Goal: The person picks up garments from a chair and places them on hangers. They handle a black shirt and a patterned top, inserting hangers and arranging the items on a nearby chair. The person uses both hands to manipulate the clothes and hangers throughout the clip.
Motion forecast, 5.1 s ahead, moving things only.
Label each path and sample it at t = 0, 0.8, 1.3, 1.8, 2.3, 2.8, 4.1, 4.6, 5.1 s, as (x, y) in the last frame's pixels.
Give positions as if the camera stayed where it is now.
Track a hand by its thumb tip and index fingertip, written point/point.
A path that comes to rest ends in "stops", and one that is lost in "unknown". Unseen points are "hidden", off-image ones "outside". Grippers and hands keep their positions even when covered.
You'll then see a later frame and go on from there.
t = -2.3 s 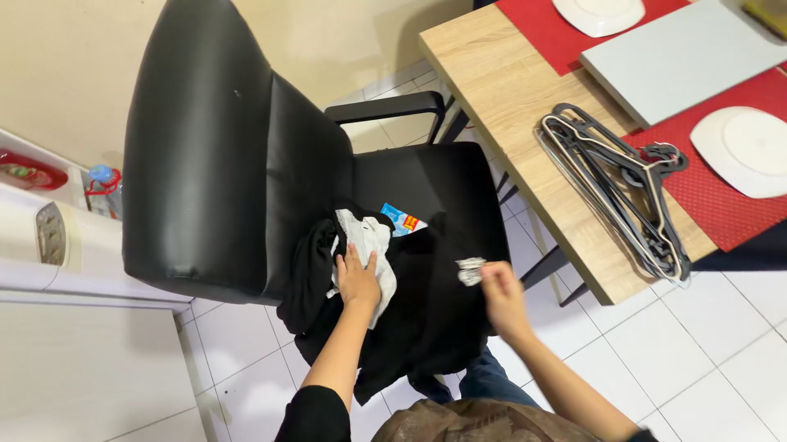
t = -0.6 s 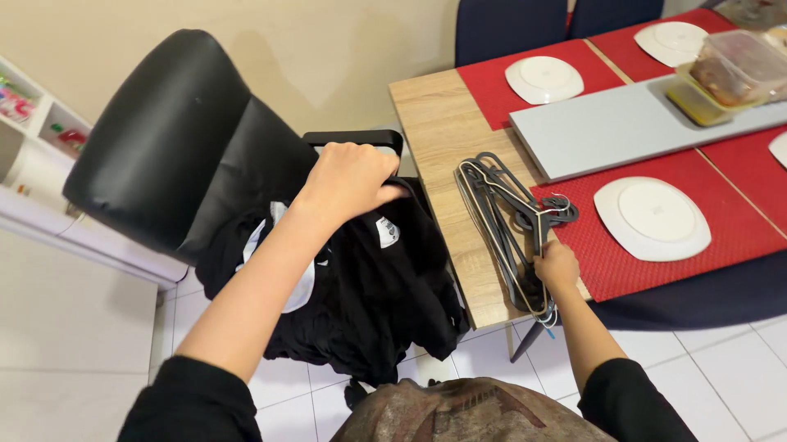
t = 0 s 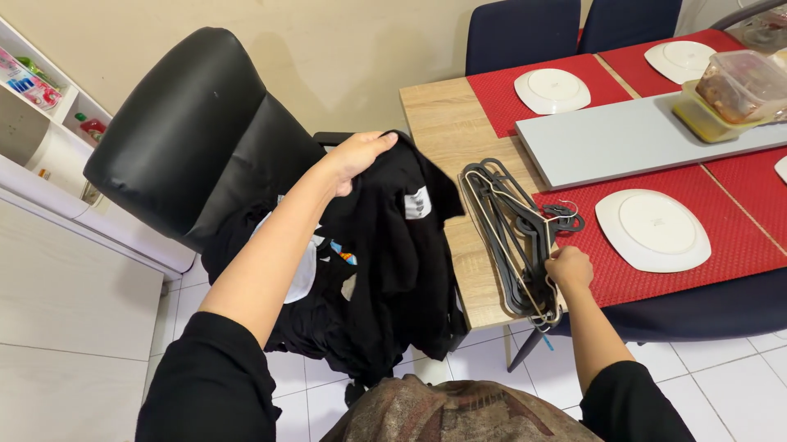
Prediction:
black collared shirt: (396, 258) (370, 238) (384, 237) (387, 262) (395, 258) (397, 261) (409, 277) (377, 261) (322, 255)
cream wire hanger: (529, 233) (550, 228) (520, 276) (458, 273) (461, 266) (473, 259) (449, 255) (466, 230) (392, 181)
left hand: (394, 138)/(394, 143) (356, 95)/(363, 68) (379, 149)/(382, 104) (403, 154)/(393, 139) (402, 156)/(410, 119) (388, 158)/(397, 117) (425, 174)/(412, 130) (396, 193)/(406, 154) (316, 176)/(325, 168)
right hand: (550, 261)/(554, 255) (611, 219)/(604, 235) (583, 268)/(583, 257) (510, 269)/(504, 256) (505, 249)/(502, 237) (521, 237)/(514, 222) (468, 231)/(463, 225) (481, 208)/(475, 203) (445, 204)/(489, 179)

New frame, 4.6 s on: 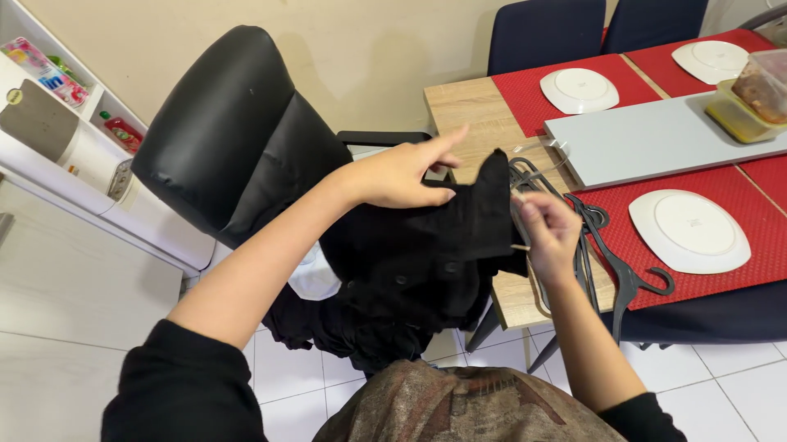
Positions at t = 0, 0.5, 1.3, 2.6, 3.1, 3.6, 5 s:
black collared shirt: (424, 258) (373, 252) (345, 265) (340, 243) (290, 236) (324, 242) (265, 244)
cream wire hanger: (519, 227) (446, 178) (339, 219) (289, 137) (321, 130) (284, 112) (344, 115)
left hand: (446, 190)/(454, 152) (369, 172)/(376, 165) (262, 210)/(267, 196) (232, 273)/(258, 258) (70, 243)/(81, 237) (238, 280)/(255, 286) (37, 309)/(66, 322)
right hand: (526, 207)/(519, 202) (486, 203)/(532, 179) (486, 146)/(479, 163) (266, 91)/(298, 117) (305, 82)/(346, 115) (271, 63)/(307, 97) (350, 58)/(364, 102)

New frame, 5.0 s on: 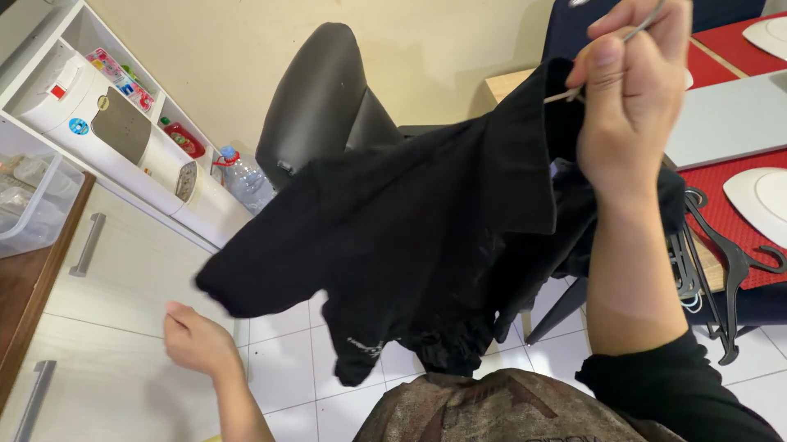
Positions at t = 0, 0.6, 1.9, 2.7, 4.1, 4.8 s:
black collared shirt: (449, 233) (528, 335) outside outside outside outside
cream wire hanger: (559, 98) (551, 283) outside outside outside hidden
dark gray plastic hanger: (734, 258) (734, 258) (734, 258) (734, 258) (734, 258) (693, 261)
navy dining chair: (756, 307) (756, 307) outside outside (697, 352) (697, 352)
left hand: (166, 307)/(188, 319) (480, 275)/(479, 248) outside/(766, 432) outside (766, 437)/(739, 391) (507, 303)/(503, 297)
right hand: (604, 37)/(575, 85) (632, 294)/(657, 230) outside outside outside (677, 290)/(704, 304)

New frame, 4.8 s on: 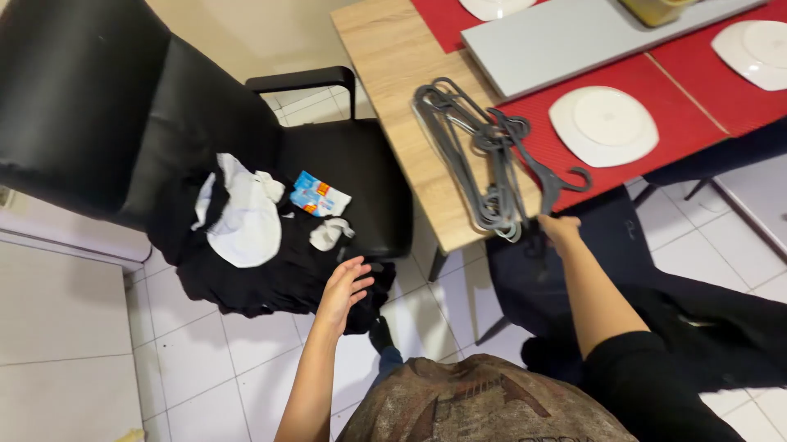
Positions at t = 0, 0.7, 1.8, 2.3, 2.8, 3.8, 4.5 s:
dark gray plastic hanger: (545, 182) (481, 124) (332, 172) (335, 183) (315, 163) (328, 222) (250, 231)
black garment with white panels: (252, 227) (233, 211) (250, 217) (214, 199) (158, 208) (226, 261) (238, 254)
left hand: (357, 267)/(362, 259) (253, 217)/(229, 199) (288, 275)/(287, 248) (190, 170)/(193, 174) (134, 180)/(158, 188) (260, 245)/(247, 229) (238, 218)/(252, 216)
right hand: (537, 212)/(563, 219) (492, 180)/(490, 187) (344, 210)/(350, 216) (343, 223)/(354, 228) (342, 196)/(336, 214) (358, 216)/(365, 251) (283, 223)/(299, 254)

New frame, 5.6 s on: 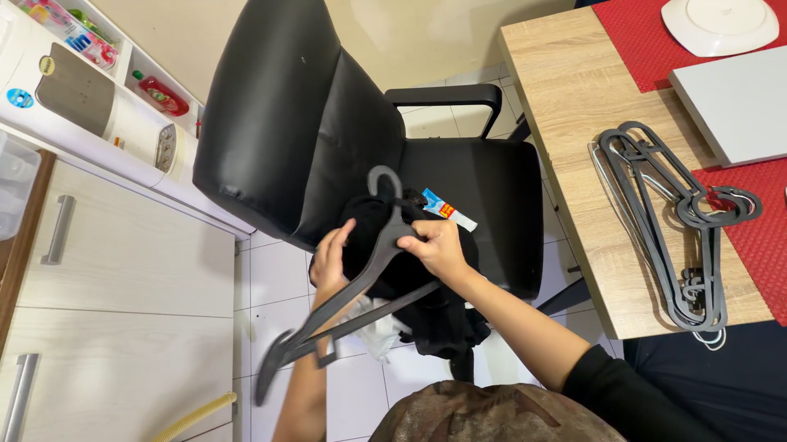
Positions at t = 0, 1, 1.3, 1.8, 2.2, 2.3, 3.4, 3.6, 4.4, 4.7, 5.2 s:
dark gray plastic hanger: (384, 252) (360, 237) (363, 224) (383, 215) (375, 254) (359, 254) outside outside hidden hidden outside
black garment with white panels: (387, 295) (318, 329) (309, 329) (358, 295) (392, 335) (389, 339) outside outside outside outside outside
left hand: (381, 269)/(353, 227) (180, 366)/(165, 353) (202, 403)/(157, 371) (308, 421)/(291, 374) (345, 315)/(318, 295) (326, 322)/(297, 316) outside outside outside outside outside
right hand: (395, 245)/(423, 247) (374, 247)/(395, 226) (366, 229)/(389, 212) (382, 220)/(405, 203) (392, 256)/(406, 220) (420, 233)/(447, 200) outside outside unknown

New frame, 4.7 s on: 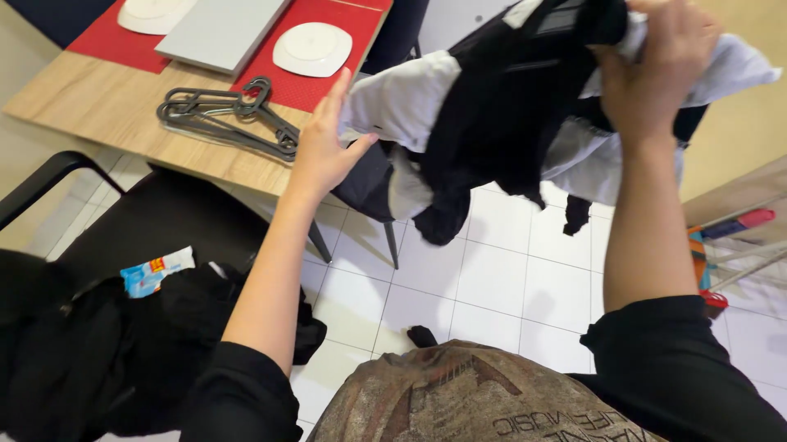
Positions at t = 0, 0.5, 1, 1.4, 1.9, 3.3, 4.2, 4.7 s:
dark gray plastic hanger: (553, 31) (573, 6) outside (482, 129) (478, 79) hidden hidden hidden
black garment with white panels: (510, 110) (627, 142) (549, 75) (492, 146) (493, 106) hidden hidden (442, 161)
plain black garment: (105, 356) (105, 356) (105, 356) (105, 356) (105, 356) (4, 275) outside (16, 287)
left hand: (377, 136)/(345, 67) (502, 176)/(483, 156) (485, 145)/(481, 147) (423, 166)/(424, 183) (435, 146)/(424, 145) (121, 348)/(104, 348) (7, 311)/outside (210, 314)/(163, 309)
right hand: (601, 56)/(631, 13) (740, 45)/(760, 24) (595, 18)/outside (479, 109)/(474, 110) (497, 71)/(487, 52) (274, 236)/(263, 234) (255, 286)/(242, 289) (298, 277)/(290, 275)

